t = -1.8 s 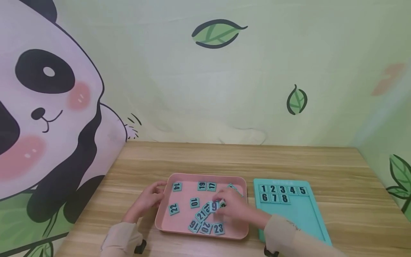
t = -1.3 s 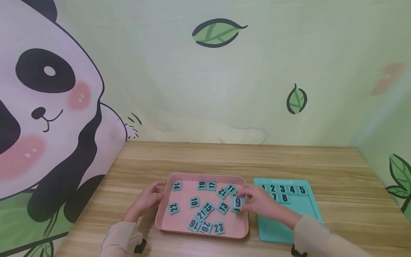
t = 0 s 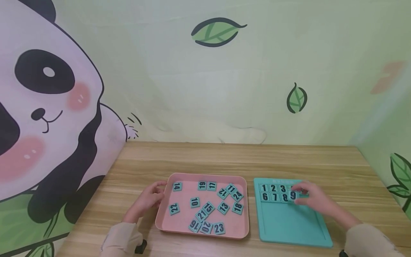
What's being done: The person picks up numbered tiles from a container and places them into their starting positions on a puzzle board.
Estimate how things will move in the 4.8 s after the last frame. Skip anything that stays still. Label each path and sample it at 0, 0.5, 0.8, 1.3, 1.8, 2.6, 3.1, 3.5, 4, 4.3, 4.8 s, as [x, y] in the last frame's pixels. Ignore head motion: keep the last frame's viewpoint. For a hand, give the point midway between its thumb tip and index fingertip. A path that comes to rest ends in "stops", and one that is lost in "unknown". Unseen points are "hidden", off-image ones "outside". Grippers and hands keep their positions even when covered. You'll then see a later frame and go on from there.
teal number 10 tile: [195, 203] [195, 203] [195, 203] [195, 203] [195, 203] [195, 203] [195, 203] [195, 203] [191, 209] stops
right hand: [283, 190] [288, 193] [287, 193] [283, 192] [265, 188] [237, 191] [213, 196] [197, 201] [186, 204] stops

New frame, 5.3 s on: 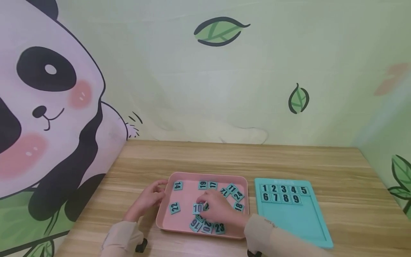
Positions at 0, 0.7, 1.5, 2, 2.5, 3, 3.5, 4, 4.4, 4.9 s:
teal number 10 tile: [198, 208] [235, 207] [281, 194] [303, 194] [309, 199] stops
right hand: [196, 202] [231, 201] [273, 188] [293, 189] [298, 193] [296, 193] [289, 186] [265, 182] [246, 182] [230, 183]

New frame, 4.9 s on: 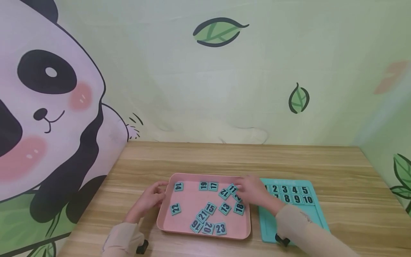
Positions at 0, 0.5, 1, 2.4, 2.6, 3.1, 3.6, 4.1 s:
teal number 11 tile: [232, 188] [229, 192] [224, 192] [258, 193] [265, 197] [270, 206] stops
right hand: [231, 184] [224, 188] [220, 188] [253, 187] [259, 191] [263, 200] [262, 201] [252, 191]

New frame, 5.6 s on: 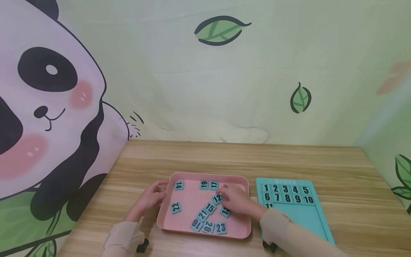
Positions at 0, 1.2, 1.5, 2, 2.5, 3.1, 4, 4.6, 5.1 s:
teal number 12 tile: [218, 198] [219, 196] [229, 195] [255, 193] [277, 196] [281, 205] hidden hidden [280, 207]
right hand: [215, 192] [214, 191] [223, 190] [247, 188] [267, 191] [271, 199] [257, 192] [230, 196] [223, 197]

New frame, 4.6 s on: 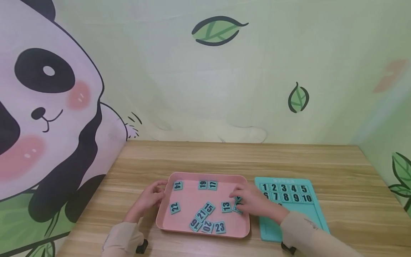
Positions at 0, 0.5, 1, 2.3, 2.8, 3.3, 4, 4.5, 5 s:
teal number 13 tile: [226, 207] [225, 206] [222, 206] [240, 199] [266, 194] [285, 198] [289, 207] hidden hidden
right hand: [229, 196] [222, 197] [217, 200] [234, 193] [259, 189] [276, 193] [279, 200] [267, 195] [244, 193]

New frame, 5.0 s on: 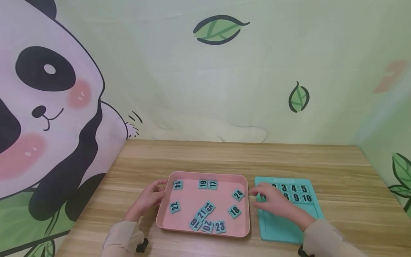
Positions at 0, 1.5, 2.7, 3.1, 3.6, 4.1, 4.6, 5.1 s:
teal number 14 tile: [179, 185] [179, 185] [182, 190] [194, 197] [206, 199] [204, 201] stops
right hand: [244, 193] [201, 199] [177, 196] [192, 204] [208, 203] [200, 198] stops

